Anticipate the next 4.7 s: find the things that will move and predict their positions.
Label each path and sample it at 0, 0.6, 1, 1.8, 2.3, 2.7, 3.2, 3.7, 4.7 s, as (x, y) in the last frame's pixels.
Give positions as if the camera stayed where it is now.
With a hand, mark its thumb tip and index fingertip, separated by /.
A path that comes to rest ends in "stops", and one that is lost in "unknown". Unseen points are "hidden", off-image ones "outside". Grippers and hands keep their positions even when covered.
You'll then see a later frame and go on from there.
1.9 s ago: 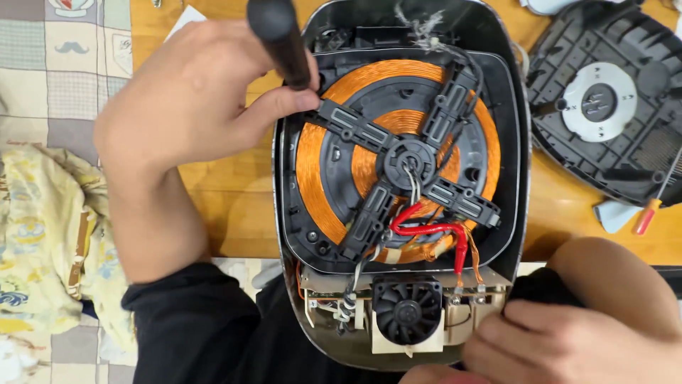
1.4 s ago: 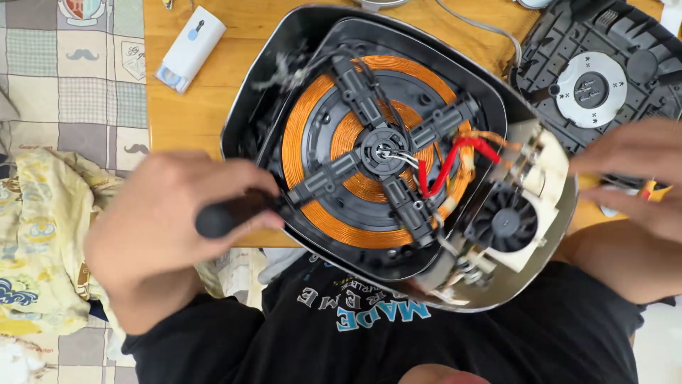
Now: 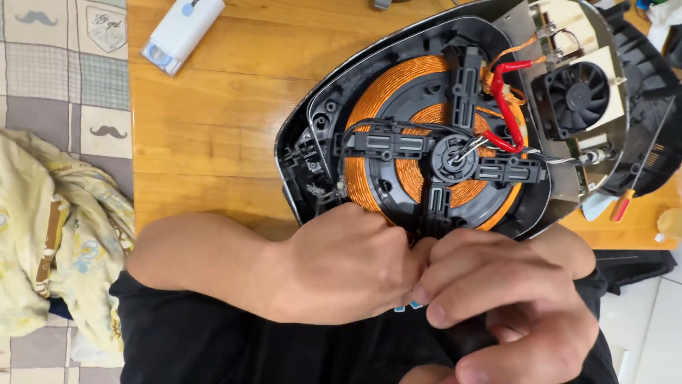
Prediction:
black-handled screwdriver: (453, 325) (480, 329) (494, 318) (499, 305) (499, 310) (497, 306) (491, 299) (501, 304) (490, 292)
left hand: (424, 272)/(407, 260) (393, 263)/(384, 260) (419, 242)/(406, 240) (399, 266)/(396, 257) (388, 275)/(398, 263) (394, 276)/(396, 266) (396, 271)/(396, 262) (389, 273)/(389, 264) (388, 272)/(390, 262)
right hand: outside/(472, 361) (494, 374)/(511, 369) (415, 373)/(528, 344) (423, 351)/(527, 313) (416, 358)/(519, 320) (412, 364)/(534, 322) (417, 369)/(538, 321) (422, 372)/(539, 330) (434, 356)/(535, 317)

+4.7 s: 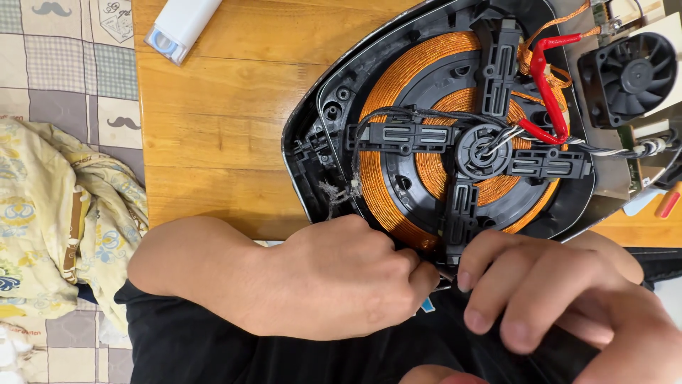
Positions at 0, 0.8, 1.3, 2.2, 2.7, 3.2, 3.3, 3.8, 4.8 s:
black-handled screwdriver: (517, 329) (519, 323) (519, 328) (513, 314) (515, 327) (478, 301) (471, 298) (470, 297) (521, 328)
right hand: outside/(572, 372) (444, 382)/(573, 369) (521, 375)/(576, 369) (541, 363)/(558, 329) (588, 376)/outside (606, 359)/(586, 382) (614, 366)/outside (614, 366)/(548, 371) (536, 347)/(546, 335)

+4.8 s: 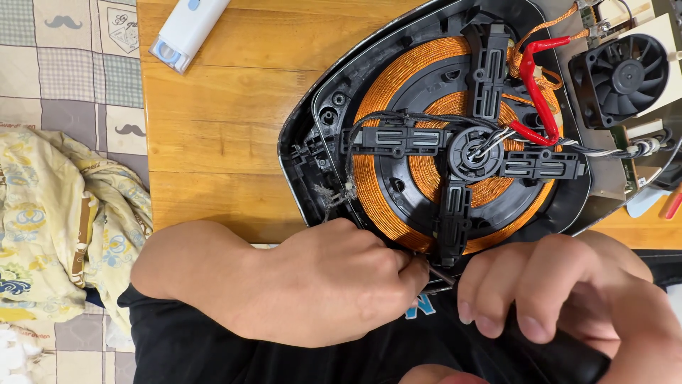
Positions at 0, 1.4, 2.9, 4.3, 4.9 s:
left hand: (388, 293)/(401, 273) (388, 294)/(396, 273) (386, 296)/(394, 274) (386, 297)/(384, 281) (389, 295)/(397, 277)
right hand: (528, 343)/(538, 332) (450, 363)/(532, 332) (432, 375)/(541, 338) (423, 365)/(569, 328) outside/(581, 383)

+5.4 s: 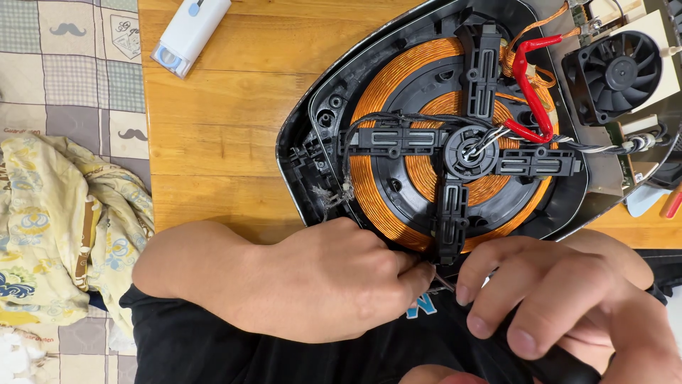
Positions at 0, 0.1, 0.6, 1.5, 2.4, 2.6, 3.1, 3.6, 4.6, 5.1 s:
black-handled screwdriver: (506, 331) (510, 333) (506, 325) (520, 309) (518, 317) (513, 315) (501, 330) (521, 354) (520, 349) (511, 338)
left hand: (392, 293)/(410, 273) (392, 293)/(414, 271) (407, 311)/(413, 277) (407, 295)/(399, 257) (418, 283)/(406, 246) (400, 276)/(404, 250) (396, 276)/(402, 256) (389, 282)/(404, 265) (397, 282)/(406, 273) (391, 280)/(406, 276)
right hand: outside/(579, 382) (509, 378)/outside (561, 374)/(590, 359) (545, 358)/(561, 330) (548, 335)/(574, 359) (589, 347)/(577, 355) outside/(580, 376) outside outside outside/(521, 366)

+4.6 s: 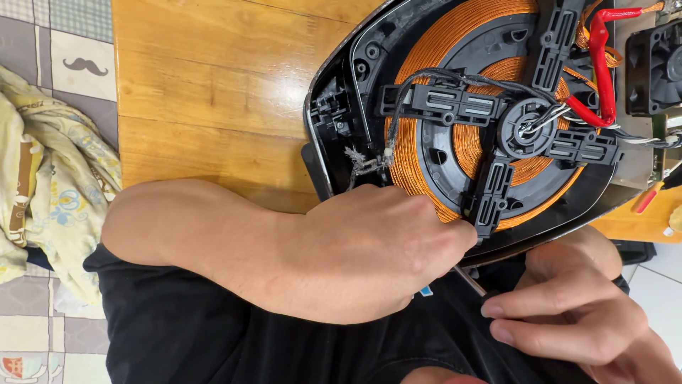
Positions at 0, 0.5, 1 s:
right hand: (571, 354)/(608, 383) (577, 366)/(522, 341) (582, 365)/(591, 373)

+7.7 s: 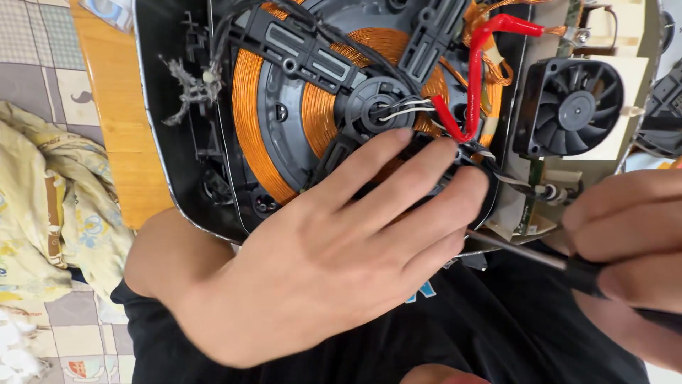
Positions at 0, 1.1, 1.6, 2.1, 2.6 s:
black-handled screwdriver: (586, 275) (549, 272) (560, 297) (568, 280) (568, 281)
left hand: (441, 218)/(453, 189) (457, 195)/(466, 165) (454, 212)/(475, 188) (453, 258)/(453, 237) (457, 253)/(467, 241)
right hand: (580, 287)/(613, 285) (553, 323)/(592, 327) (601, 358)/(554, 283) (676, 362)/(611, 288) (677, 366)/(632, 288)

